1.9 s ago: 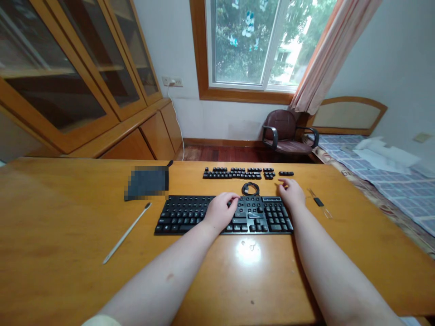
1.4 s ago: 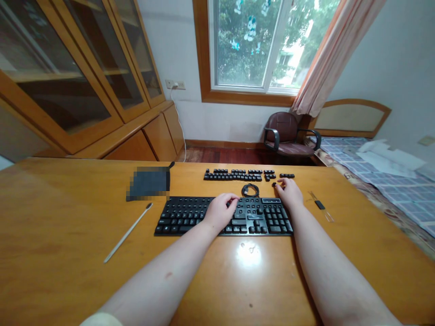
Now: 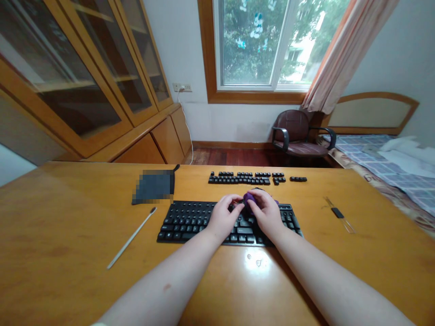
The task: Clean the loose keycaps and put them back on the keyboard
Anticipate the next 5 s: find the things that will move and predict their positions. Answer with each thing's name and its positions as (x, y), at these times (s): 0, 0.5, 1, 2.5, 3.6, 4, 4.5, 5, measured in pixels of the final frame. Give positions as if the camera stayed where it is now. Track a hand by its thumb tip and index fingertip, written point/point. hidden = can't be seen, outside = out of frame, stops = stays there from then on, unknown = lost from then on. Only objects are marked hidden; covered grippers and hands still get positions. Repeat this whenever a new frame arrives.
purple cleaning cloth: (249, 200) (246, 205) (243, 211) (247, 210) stops
right hand: (252, 202)/(249, 194) (248, 206)/(243, 197) (247, 208)/(240, 201) (249, 206)/(247, 202) stops

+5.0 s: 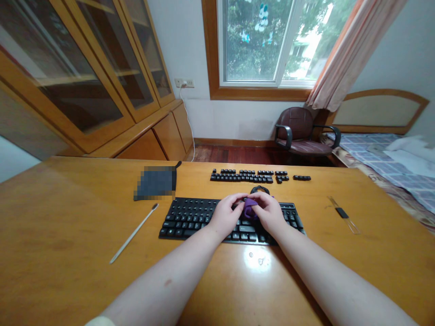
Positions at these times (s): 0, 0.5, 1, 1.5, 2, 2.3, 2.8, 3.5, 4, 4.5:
purple cleaning cloth: (250, 208) (251, 209) (248, 210) (246, 212) (249, 210) (248, 212) (248, 214) (254, 210) (254, 217) (255, 216)
right hand: (252, 205)/(248, 199) (255, 203)/(249, 200) (251, 204)/(249, 199) (249, 204)/(248, 199) (253, 201)/(249, 200) (250, 203)/(252, 199) (248, 205)/(251, 198) (261, 198)/(265, 199) (250, 203)/(249, 201) (249, 203)/(249, 193)

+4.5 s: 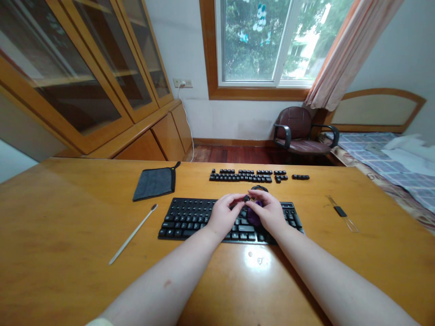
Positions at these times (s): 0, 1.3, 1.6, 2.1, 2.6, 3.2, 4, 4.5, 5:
purple cleaning cloth: (254, 216) (289, 204) (289, 204) hidden hidden hidden (292, 213) (292, 213) (247, 202)
black keycap: (246, 198) (263, 216) (263, 217) (265, 217) (265, 217) (265, 217) hidden hidden hidden
black keycap: (278, 181) (278, 181) (278, 181) (278, 181) (278, 181) (280, 184) (241, 203) (239, 201) hidden
right hand: (248, 202)/(248, 193) (267, 217)/(261, 215) (267, 217)/(262, 217) (282, 200)/(280, 203) (284, 186)/(281, 178) (283, 188)/(279, 183) (245, 202)/(247, 197) (248, 213)/(251, 209) (254, 200)/(251, 206)

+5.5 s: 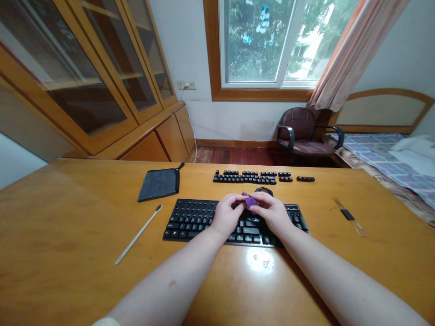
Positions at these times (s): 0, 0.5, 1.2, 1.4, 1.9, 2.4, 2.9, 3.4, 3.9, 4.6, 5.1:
right hand: (251, 208)/(250, 198) (252, 207)/(249, 200) (250, 208)/(250, 195) (252, 204)/(251, 197) (249, 209)/(249, 197) (249, 208)/(251, 201) (247, 210)/(254, 205) (249, 207)/(252, 206) (249, 208)/(255, 208) (253, 204)/(250, 202) (256, 201)/(254, 201)

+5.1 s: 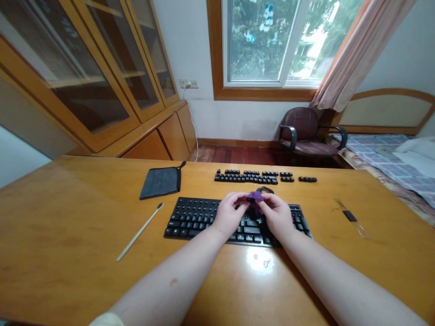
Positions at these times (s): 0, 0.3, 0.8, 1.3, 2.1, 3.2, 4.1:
purple cleaning cloth: (256, 199) (256, 202) (255, 205) hidden hidden (321, 237) (321, 237)
black keycap: hidden hidden (241, 208) (250, 199) (322, 192) (263, 217) (263, 217)
left hand: (248, 203)/(250, 197) (249, 205)/(249, 197) (252, 209)/(251, 203) (248, 203)/(249, 196) (242, 196)/(248, 196) stops
right hand: (258, 200)/(256, 200) (262, 200)/(255, 201) (257, 199)/(260, 197) (258, 203)/(257, 197) (312, 205)/(310, 193) (267, 220)/(263, 220) (269, 220)/(263, 218)

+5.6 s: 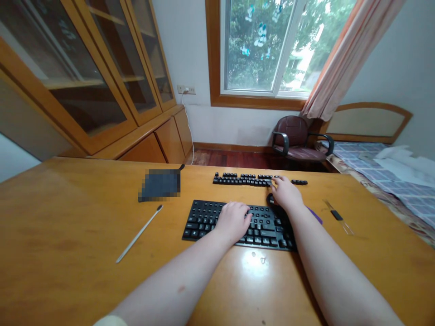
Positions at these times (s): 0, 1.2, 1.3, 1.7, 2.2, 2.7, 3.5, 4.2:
purple cleaning cloth: (315, 216) (263, 205) (261, 201) (259, 201) (253, 198) (251, 203) stops
black keycap: (273, 184) (249, 201) (249, 199) (250, 201) (249, 200) (244, 196) stops
left hand: (252, 214)/(251, 211) (249, 206)/(252, 198) (250, 206)/(251, 197) (249, 206)/(249, 200) (246, 204)/(248, 198) (241, 199)/(243, 193) (242, 200)/(244, 195) (244, 202)/(243, 199)
right hand: (272, 184)/(272, 180) (252, 205)/(252, 202) (253, 203)/(255, 200) (260, 198)/(257, 198) (256, 195)/(249, 191) (250, 202)/(248, 192) (250, 200)/(247, 195) (249, 202)/(248, 198)

